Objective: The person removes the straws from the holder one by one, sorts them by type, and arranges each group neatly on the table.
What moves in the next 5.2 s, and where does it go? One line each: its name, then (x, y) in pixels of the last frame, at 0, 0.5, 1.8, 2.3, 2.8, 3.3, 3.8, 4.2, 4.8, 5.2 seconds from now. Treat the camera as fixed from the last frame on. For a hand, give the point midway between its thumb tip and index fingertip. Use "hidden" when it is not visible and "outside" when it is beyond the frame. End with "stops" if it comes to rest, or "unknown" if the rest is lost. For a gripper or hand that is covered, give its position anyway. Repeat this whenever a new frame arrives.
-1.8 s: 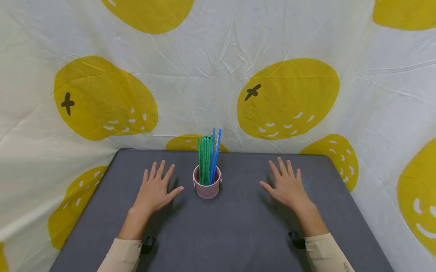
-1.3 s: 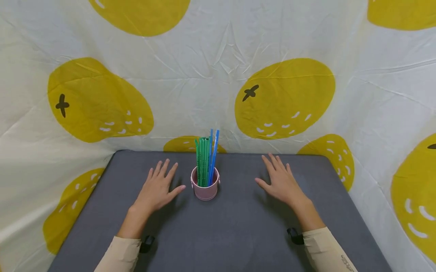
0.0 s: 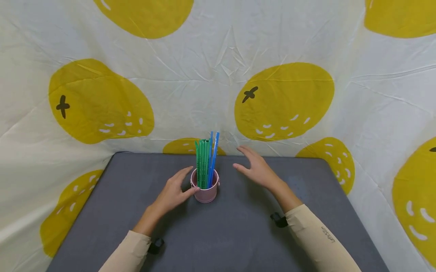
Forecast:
blue straw: (214, 162) (214, 162) (214, 162) (216, 158) (219, 151) (230, 136) (244, 138) (247, 154) (238, 184) (234, 192)
right hand: (240, 157) (232, 156) (219, 156) (220, 152) (224, 142) (237, 124) (251, 125) (255, 141) (244, 168) (238, 179)

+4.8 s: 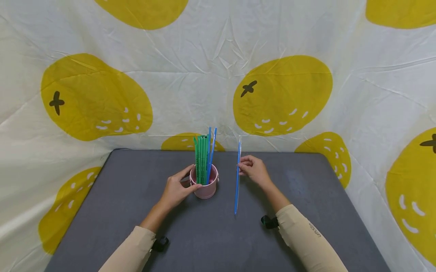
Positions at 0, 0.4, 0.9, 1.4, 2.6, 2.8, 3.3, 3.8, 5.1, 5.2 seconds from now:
blue straw: (238, 179) (233, 188) (229, 196) (227, 195) stops
blue straw: (212, 157) (212, 157) (212, 157) (212, 157) (212, 157) (212, 157) (212, 157) (211, 159) (221, 147) (223, 144)
right hand: (243, 164) (237, 175) (233, 182) (231, 183) (231, 178) (230, 172) (219, 156) (216, 153) (227, 138) (229, 135)

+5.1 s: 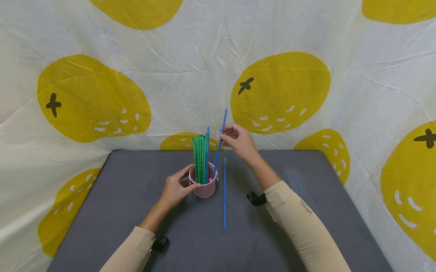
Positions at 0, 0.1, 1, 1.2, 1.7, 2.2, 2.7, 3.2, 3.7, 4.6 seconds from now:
blue straw: (220, 144) (222, 141) (242, 132) (247, 136) (248, 151) (241, 171) (236, 181) (234, 188) (233, 192) (231, 193)
right hand: (225, 134) (227, 131) (248, 120) (252, 125) (254, 138) (246, 154) (240, 165) (237, 173) (235, 176) (234, 178)

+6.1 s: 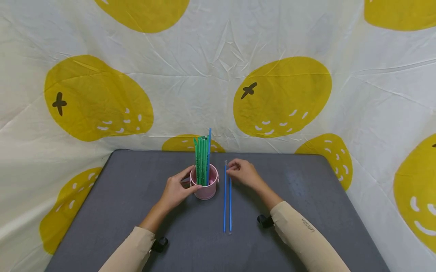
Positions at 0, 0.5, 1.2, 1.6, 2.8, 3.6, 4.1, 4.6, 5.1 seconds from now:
blue straw: (208, 157) (208, 157) (209, 157) (209, 157) (213, 153) (224, 135) (240, 133) (250, 147) (246, 170)
right hand: (232, 170) (220, 157) (213, 153) (212, 152) (216, 148) (229, 127) (245, 122) (253, 135) (249, 154)

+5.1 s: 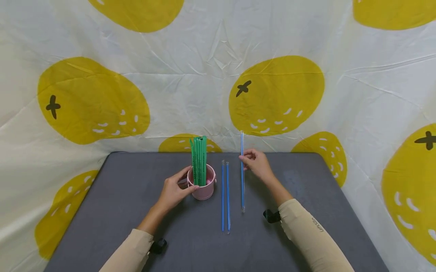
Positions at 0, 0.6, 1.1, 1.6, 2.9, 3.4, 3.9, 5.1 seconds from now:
blue straw: (243, 172) (235, 186) (235, 192) (234, 195) stops
right hand: (245, 156) (239, 173) (238, 179) (237, 182) (238, 185) (234, 170) (218, 157) (208, 154)

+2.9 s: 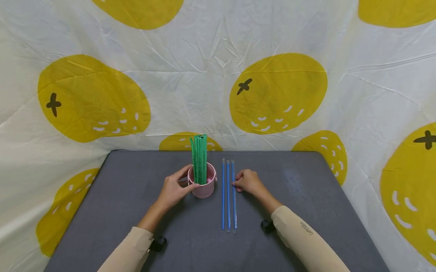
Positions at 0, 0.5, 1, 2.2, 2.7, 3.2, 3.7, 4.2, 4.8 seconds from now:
green wrapped straw: hidden hidden hidden (206, 159) (210, 153) (217, 143) (234, 135) (248, 150) (246, 180)
right hand: (239, 183) (235, 168) (219, 156) (209, 153) (214, 146) (223, 134) (241, 125) (255, 139) (251, 167)

